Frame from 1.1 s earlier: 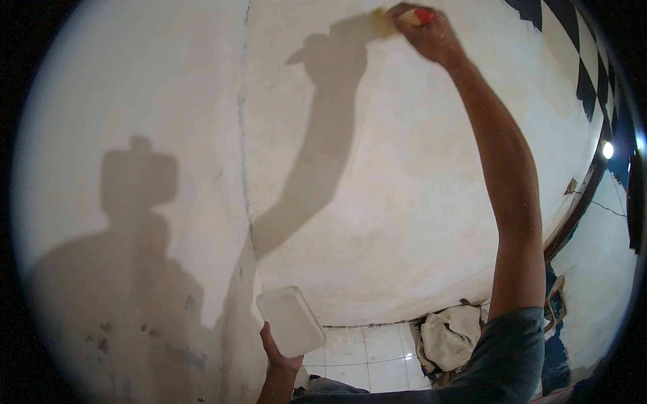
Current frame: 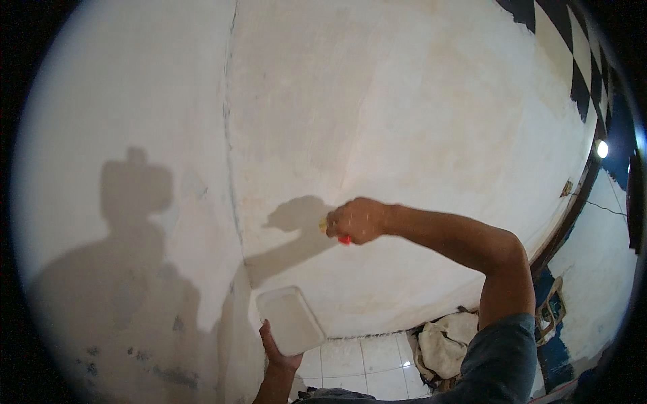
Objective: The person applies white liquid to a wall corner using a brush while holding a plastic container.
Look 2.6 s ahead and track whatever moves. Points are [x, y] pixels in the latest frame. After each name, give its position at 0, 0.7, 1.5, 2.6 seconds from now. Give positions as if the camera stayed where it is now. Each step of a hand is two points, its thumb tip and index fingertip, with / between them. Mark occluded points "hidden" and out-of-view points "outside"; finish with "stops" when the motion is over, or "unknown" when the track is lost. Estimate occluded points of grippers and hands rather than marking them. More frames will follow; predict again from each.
paintbrush with red-tipped handle: [335, 229] [319, 230] [308, 226] [359, 8]
right hand: [344, 229]/[341, 227] [326, 231]/[323, 227] [319, 229]/[312, 223] [357, 22]/[358, 14]

